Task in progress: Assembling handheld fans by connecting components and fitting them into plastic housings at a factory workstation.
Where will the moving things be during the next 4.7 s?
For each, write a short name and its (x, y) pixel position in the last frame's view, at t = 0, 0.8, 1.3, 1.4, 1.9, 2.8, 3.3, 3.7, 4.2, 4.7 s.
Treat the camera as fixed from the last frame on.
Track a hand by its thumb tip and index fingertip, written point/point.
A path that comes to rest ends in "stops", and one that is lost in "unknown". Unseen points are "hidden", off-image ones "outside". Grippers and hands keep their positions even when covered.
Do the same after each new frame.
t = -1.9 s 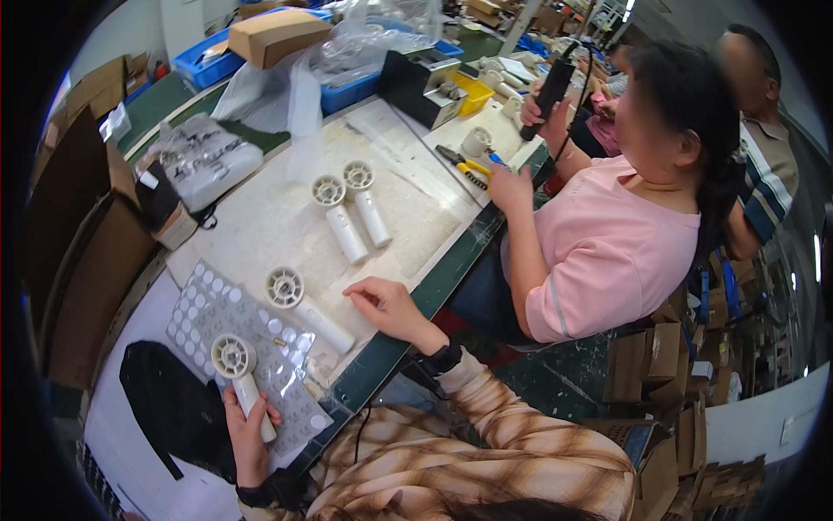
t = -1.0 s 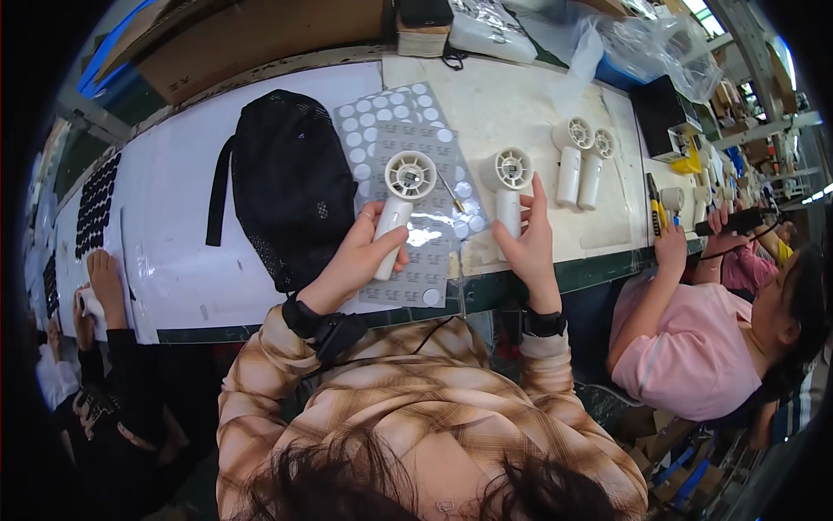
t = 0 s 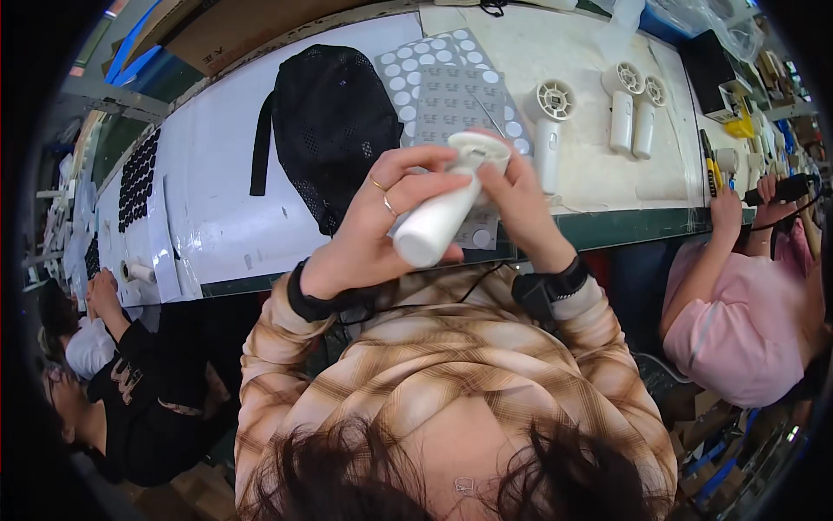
white handheld fan: (449, 202) (366, 225) (398, 238) (413, 217) (403, 175) (400, 188) (331, 231) (412, 203) (459, 193) (454, 194)
grey printed label sheet: (458, 130) (456, 159) (456, 119) (455, 109) (454, 98) (444, 101) (462, 113) stops
round grey sticker: hidden hidden hidden hidden hidden hidden hidden (468, 182) (516, 172) (451, 191)
left hand: (451, 243)/(465, 179) (392, 218)/(382, 214) (426, 241)/(421, 236) (449, 223)/(444, 218) (426, 159)/(424, 162) (429, 170)/(421, 160) (366, 218)/(352, 222) (461, 194)/(444, 188) (502, 231)/(477, 181) (495, 238)/(480, 178)
right hand: (475, 172)/(470, 135) (491, 247)/(489, 200) (500, 179)/(493, 145) (498, 166)/(493, 134) (481, 172)/(482, 136) (458, 164)/(463, 150) (473, 185)/(476, 177) (479, 192)/(479, 189) (535, 165)/(534, 153) (470, 181)/(472, 172)

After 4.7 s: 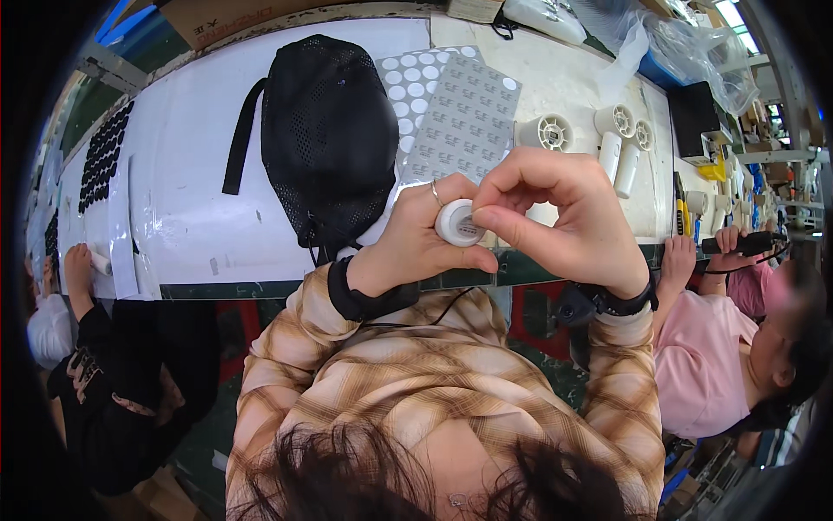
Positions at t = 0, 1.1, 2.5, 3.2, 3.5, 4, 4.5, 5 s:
white handheld fan: (457, 223) (459, 230) (437, 222) (218, 198) (165, 200) (183, 188) (184, 175) (172, 177)
round grey sticker: (467, 225) (466, 230) (446, 222) hidden hidden hidden hidden hidden
left hand: (497, 272)/(482, 208) (501, 279)/(484, 217) (476, 267)/(461, 211) (129, 222)/(146, 203) (131, 223)/(147, 195) (158, 221)/(162, 199) (161, 206)/(152, 195) (142, 177)/(123, 168)
right hand: (487, 219)/(490, 209) (483, 221)/(485, 214) (486, 254)/(461, 217) (498, 251)/(507, 197) (517, 238)/(518, 212) (545, 231)/(547, 216) (541, 224)/(539, 211) (540, 216)/(536, 204)

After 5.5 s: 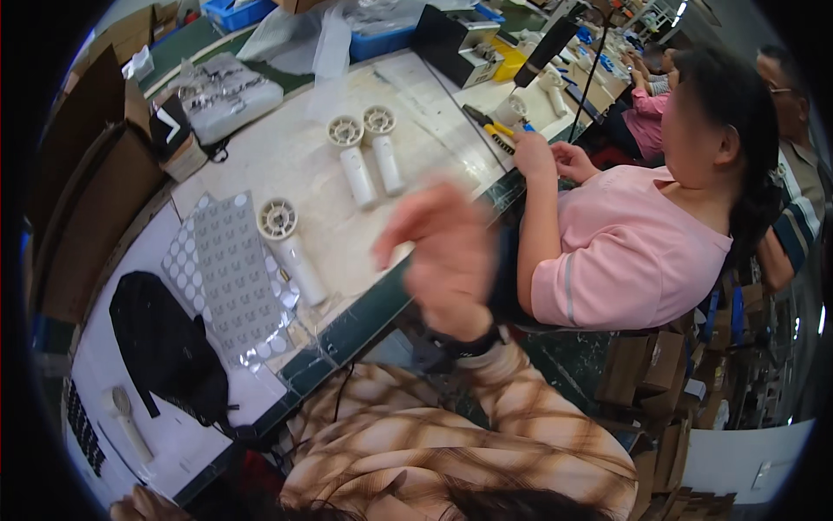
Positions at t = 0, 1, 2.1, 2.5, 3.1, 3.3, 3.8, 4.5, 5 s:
left hand: (149, 477)/(129, 469) (140, 410)/(118, 365) (344, 310)/(348, 276) (271, 320)/(268, 291) (248, 335)/(238, 306) (248, 356)/(234, 323) (267, 370)/(236, 317) (216, 361)/(219, 340) (264, 357)/(264, 344)
right hand: (383, 275)/(392, 188) (612, 270)/(639, 215) (416, 189)/(415, 174) (380, 225)/(376, 207) (379, 221)/(375, 208) (383, 222)/(377, 210) (405, 215)/(398, 203) (299, 361)/(267, 338) (283, 355)/(262, 335)

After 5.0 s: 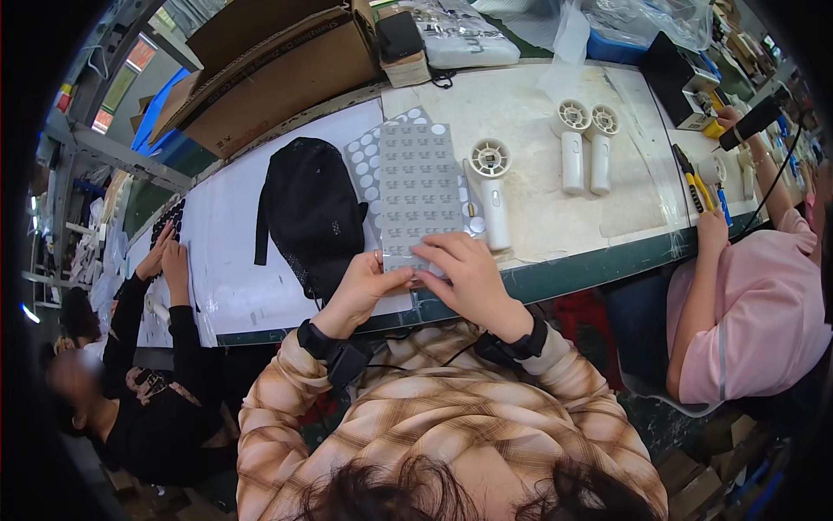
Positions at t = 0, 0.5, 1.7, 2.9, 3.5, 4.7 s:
white handheld fan: (492, 191) (492, 191) (494, 192) (438, 212) (442, 219) (434, 218)
round grey sticker: hidden hidden (532, 175) (525, 289) (507, 297) (490, 281)
left hand: (410, 268)/(415, 257) (411, 262)/(419, 251) (402, 272)/(404, 278) (438, 229)/(451, 200) (437, 242)/(457, 210) (429, 224)/(447, 210)
right hand: (430, 275)/(422, 247) (426, 271)/(426, 256) (495, 239)/(535, 188) (436, 286)/(456, 266) (424, 296)/(433, 278) (420, 298)/(427, 277)

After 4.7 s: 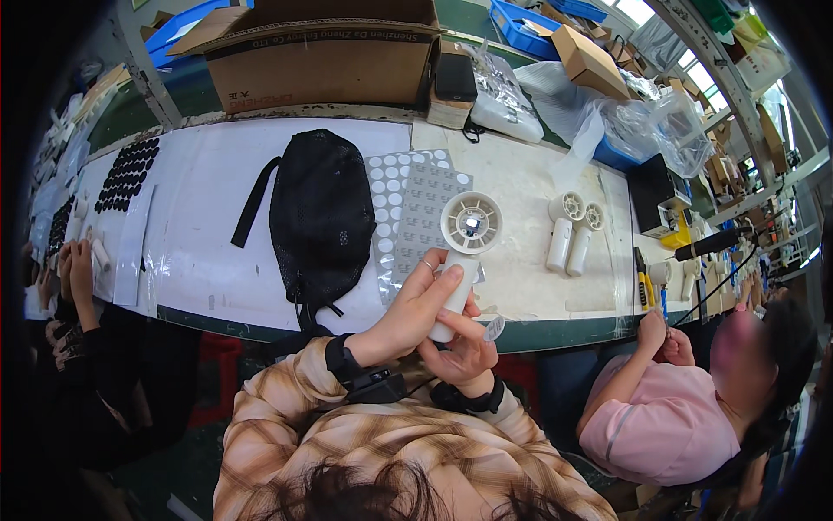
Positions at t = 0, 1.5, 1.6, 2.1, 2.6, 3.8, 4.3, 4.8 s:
white handheld fan: (459, 263) (454, 269) (450, 270) (434, 291) (452, 293) (473, 315) stops
round grey sticker: (493, 330) (489, 275) (485, 278) (500, 278) (517, 278) (481, 314) stops
left hand: (458, 267)/(467, 258) (429, 276)/(439, 277) (424, 286)/(428, 274) (455, 312)/(452, 277) (468, 318)/(465, 285) (485, 347)/(489, 301) stops
right hand: (418, 330)/(441, 314) (433, 317)/(498, 272) (437, 314)/(499, 264) (470, 308)/(515, 244) (525, 281)/(532, 271) (495, 313)/(498, 304) stops

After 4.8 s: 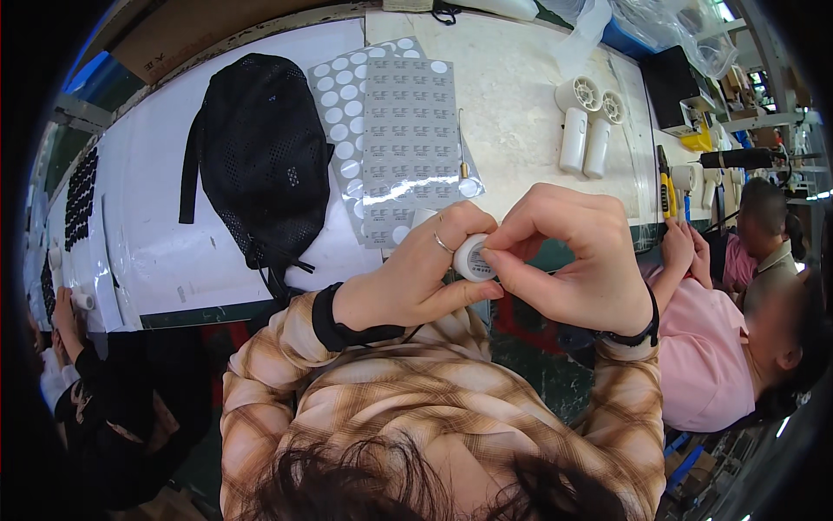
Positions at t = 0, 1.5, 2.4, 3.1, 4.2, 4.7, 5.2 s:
white handheld fan: (474, 258) (474, 258) (471, 258) (450, 242) (115, 207) (117, 202) (126, 199)
round grey sticker: (480, 260) (481, 259) (478, 260) (453, 244) hidden hidden hidden
left hand: (495, 296)/(494, 235) (498, 295)/(492, 234) (499, 291)/(495, 236) (480, 260)/(488, 241) (360, 145)/(392, 142) (305, 149)/(336, 147) (105, 108)/(93, 82)
right hand: (499, 253)/(507, 247) (498, 254)/(507, 247) (502, 260)/(496, 242) (449, 268)/(456, 225) (515, 234)/(518, 219) (525, 233)/(526, 222) (524, 239)/(526, 228)

